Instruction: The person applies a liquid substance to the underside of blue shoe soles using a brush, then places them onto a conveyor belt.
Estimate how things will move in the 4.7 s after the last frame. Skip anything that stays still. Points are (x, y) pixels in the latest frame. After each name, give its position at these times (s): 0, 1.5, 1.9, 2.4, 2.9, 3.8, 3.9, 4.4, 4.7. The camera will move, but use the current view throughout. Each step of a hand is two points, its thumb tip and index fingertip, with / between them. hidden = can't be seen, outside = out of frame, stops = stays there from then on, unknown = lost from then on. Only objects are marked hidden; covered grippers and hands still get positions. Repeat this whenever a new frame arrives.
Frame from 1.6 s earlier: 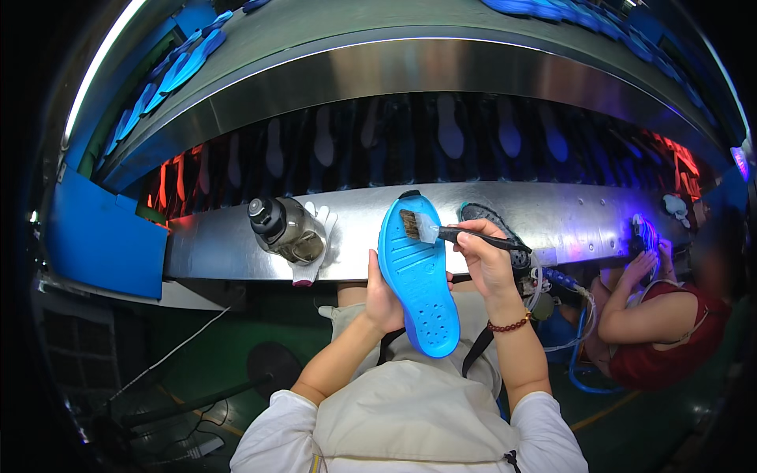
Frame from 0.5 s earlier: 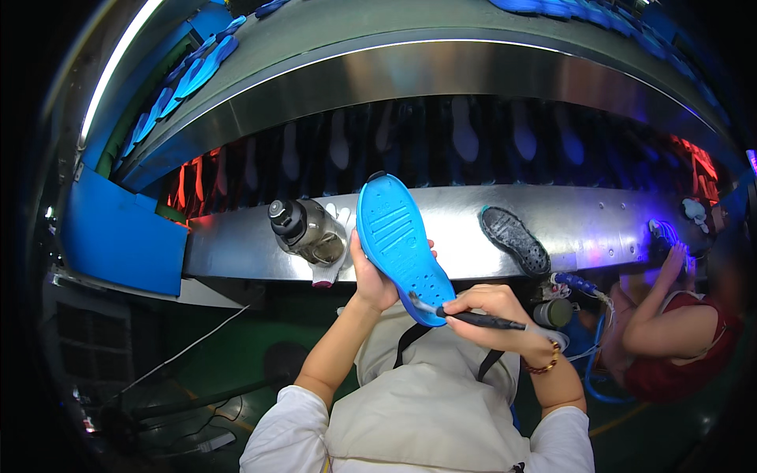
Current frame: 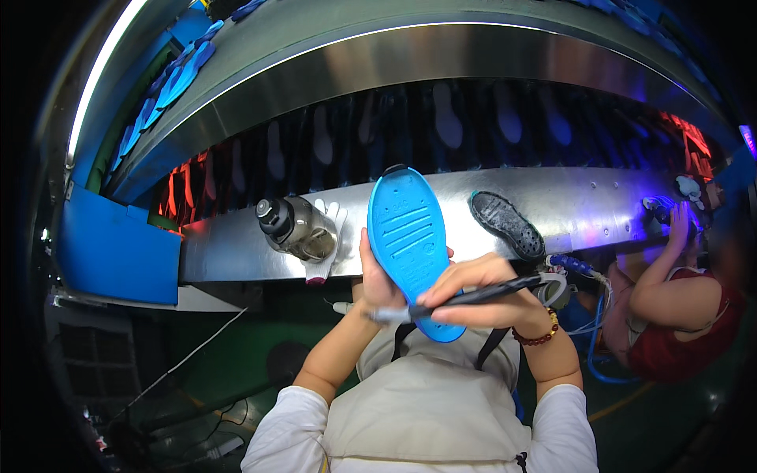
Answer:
black-handled brush with tube: (455, 300) (472, 299) (469, 278) (488, 325) (490, 301) (479, 247) (477, 250) (464, 283) (472, 294)
blue shoe sole: (413, 252) (365, 211) (416, 187) (462, 249) (437, 264) (432, 252) (430, 251) (399, 233) (380, 221)
left hand: (359, 226)/(432, 220) (294, 209)/(378, 177) (357, 231)/(420, 204) (409, 245)/(444, 251) (393, 242)/(425, 254) (377, 216)/(440, 215) (376, 215)/(437, 213) (337, 206)/(398, 188) (311, 199)/(375, 175)
right hand: (441, 306)/(428, 292) (461, 316)/(456, 301) (471, 285)/(467, 273) (472, 334)/(464, 322) (484, 313)/(473, 302) (464, 253)/(461, 242) (462, 256)/(459, 244) (447, 293)/(442, 278) (462, 306)/(456, 293)

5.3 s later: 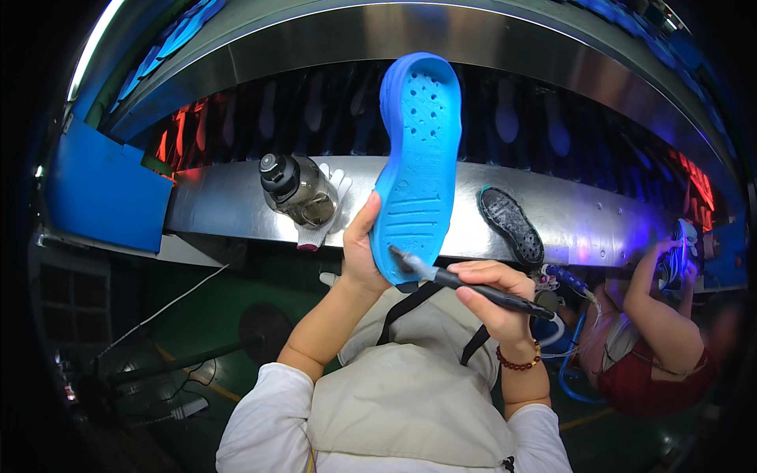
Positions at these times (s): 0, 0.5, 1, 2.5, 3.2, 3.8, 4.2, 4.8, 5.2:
black-handled brush with tube: (467, 286) (473, 290) (474, 304) (546, 201) (549, 94) (548, 89) (550, 88) (547, 87) (545, 99)
blue shoe sole: (418, 169) (424, 158) (471, 230) outside outside stops
left hand: (367, 189)/(418, 175) (364, 175)/(417, 165) (429, 209)/(450, 221) (228, 20)/outside outside outside outside outside outside
right hand: (460, 287)/(463, 271) (464, 289)/(463, 274) (465, 314)/(458, 303) (541, 192)/(536, 185) (540, 86)/(557, 42) (544, 77)/(564, 43) (542, 75)/(565, 43) (544, 74)/(564, 45) (538, 93)/(556, 48)

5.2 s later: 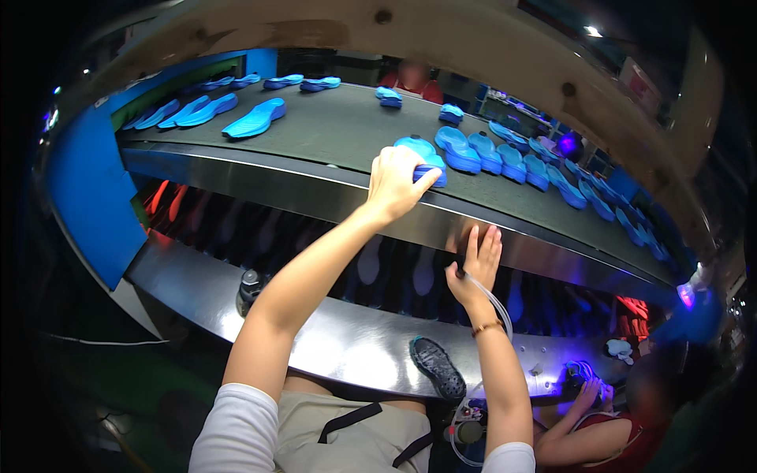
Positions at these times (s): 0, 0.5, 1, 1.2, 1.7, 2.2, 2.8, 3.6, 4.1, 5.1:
black-handled brush with tube: (460, 272) (463, 356) (421, 361) (422, 350) (409, 402) (417, 377) (417, 403) (415, 403) (428, 412) (437, 392)
blue shoe sole: (421, 160) (350, 348) (377, 378) (379, 378) (361, 359) (382, 368) (360, 333) (406, 324) (417, 373) (389, 367)
left hand: (433, 173)/(417, 169) (334, 343)/(376, 339) (339, 344)/(397, 358) (343, 346)/(397, 359) (325, 329)/(377, 344) (343, 331)/(394, 343) (310, 308)/(376, 313) (362, 335)/(398, 336) (379, 358)/(399, 370) (351, 340)/(371, 351)
right hand: (457, 267)/(474, 230) (458, 359)/(461, 347) (420, 364)/(417, 353) (412, 349)/(412, 340) (399, 405)/(396, 394) (405, 386)/(403, 373) (405, 409)/(404, 397) (408, 411)/(406, 394) (420, 424)/(414, 412) (432, 404)/(431, 393)

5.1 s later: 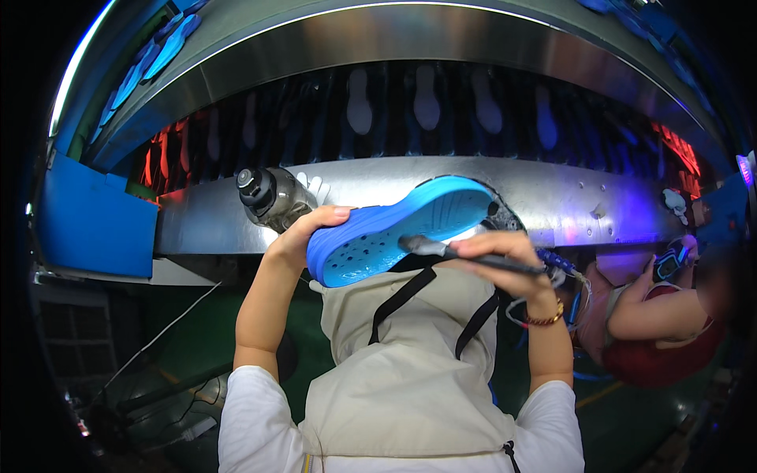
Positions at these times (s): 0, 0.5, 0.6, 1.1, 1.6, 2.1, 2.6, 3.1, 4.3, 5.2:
black-handled brush with tube: (471, 254) (461, 239) (445, 255) (442, 307) (465, 271) (454, 268) (459, 267) (473, 303) (478, 230) (511, 241)
blue shoe sole: (402, 231) (407, 236) (404, 230) (375, 212) (372, 187) (415, 162) (426, 161) (449, 232) (417, 177) (220, 12)
left hand: (341, 209)/(379, 214) (359, 189)/(424, 196) (356, 186)/(420, 192) (315, 178)/(392, 166) (307, 162)/(379, 151) (358, 189)/(412, 174) (365, 177)/(415, 169) (415, 206)/(438, 221) (373, 172)/(406, 168) outside
right hand: (467, 271)/(462, 257) (446, 247)/(444, 232) (433, 259)/(433, 248) (429, 304)/(421, 291) (457, 283)/(453, 267) (443, 283)/(443, 266) (446, 284)/(443, 268) (459, 306)/(445, 299) (480, 233)/(471, 220) unknown

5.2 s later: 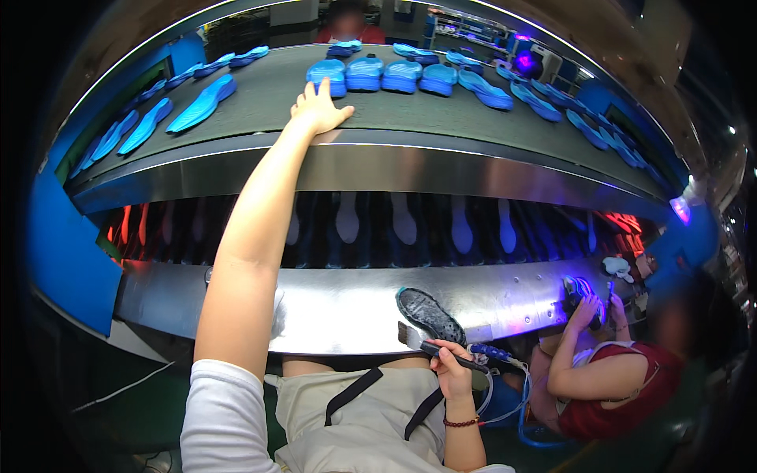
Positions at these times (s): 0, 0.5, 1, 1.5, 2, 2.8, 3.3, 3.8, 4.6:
black-handled brush with tube: (433, 344) (448, 346) (432, 342) (385, 309) (403, 321) (406, 377) (402, 354) (402, 377) (420, 358)
blue shoe sole: (326, 78) (315, 125) (335, 321) (373, 335) (361, 341) (328, 307) (339, 284) (395, 324) (363, 344)
left hand: (349, 109)/(322, 74) (284, 117)/(285, 115) (309, 310)/(352, 312) (331, 316)/(381, 317) (315, 314)/(377, 317) (275, 296)/(349, 290) (293, 298)/(355, 284) (346, 319)/(379, 321) (326, 321)/(353, 331)

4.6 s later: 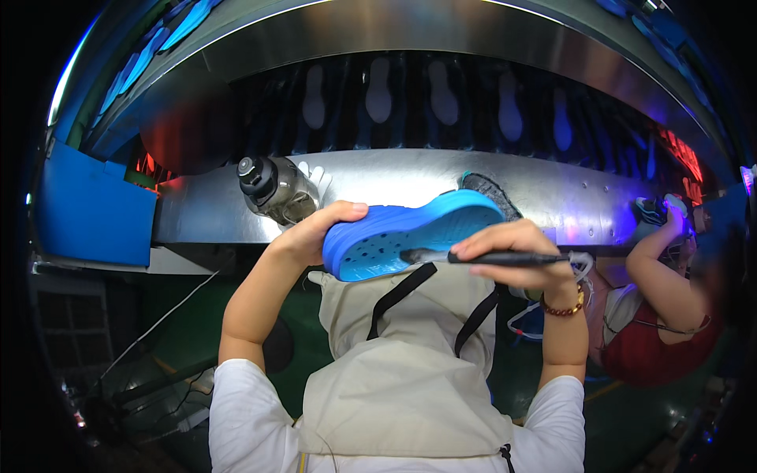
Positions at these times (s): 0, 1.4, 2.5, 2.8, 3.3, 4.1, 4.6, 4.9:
black-handled brush with tube: (480, 258) (469, 283) (470, 262) (449, 285) (480, 296) (473, 237) (548, 173) (553, 100)
blue shoe sole: (412, 234) (374, 203) (410, 147) (419, 145) (446, 229) (436, 214) (327, 22) outside
left hand: (367, 206)/(399, 219) (309, 168)/(384, 152) (351, 168)/(406, 157) (359, 157)/(415, 154) (417, 205)/(437, 217) (396, 198)/(426, 202) (244, 47)/(312, 22) outside
right hand: (475, 269)/(466, 253) (446, 288)/(436, 271) (447, 282)/(446, 262) (438, 296)/(433, 281) (462, 304)/(447, 298) (468, 240)/(458, 227) (548, 164)/(541, 150) (540, 81)/(563, 39)

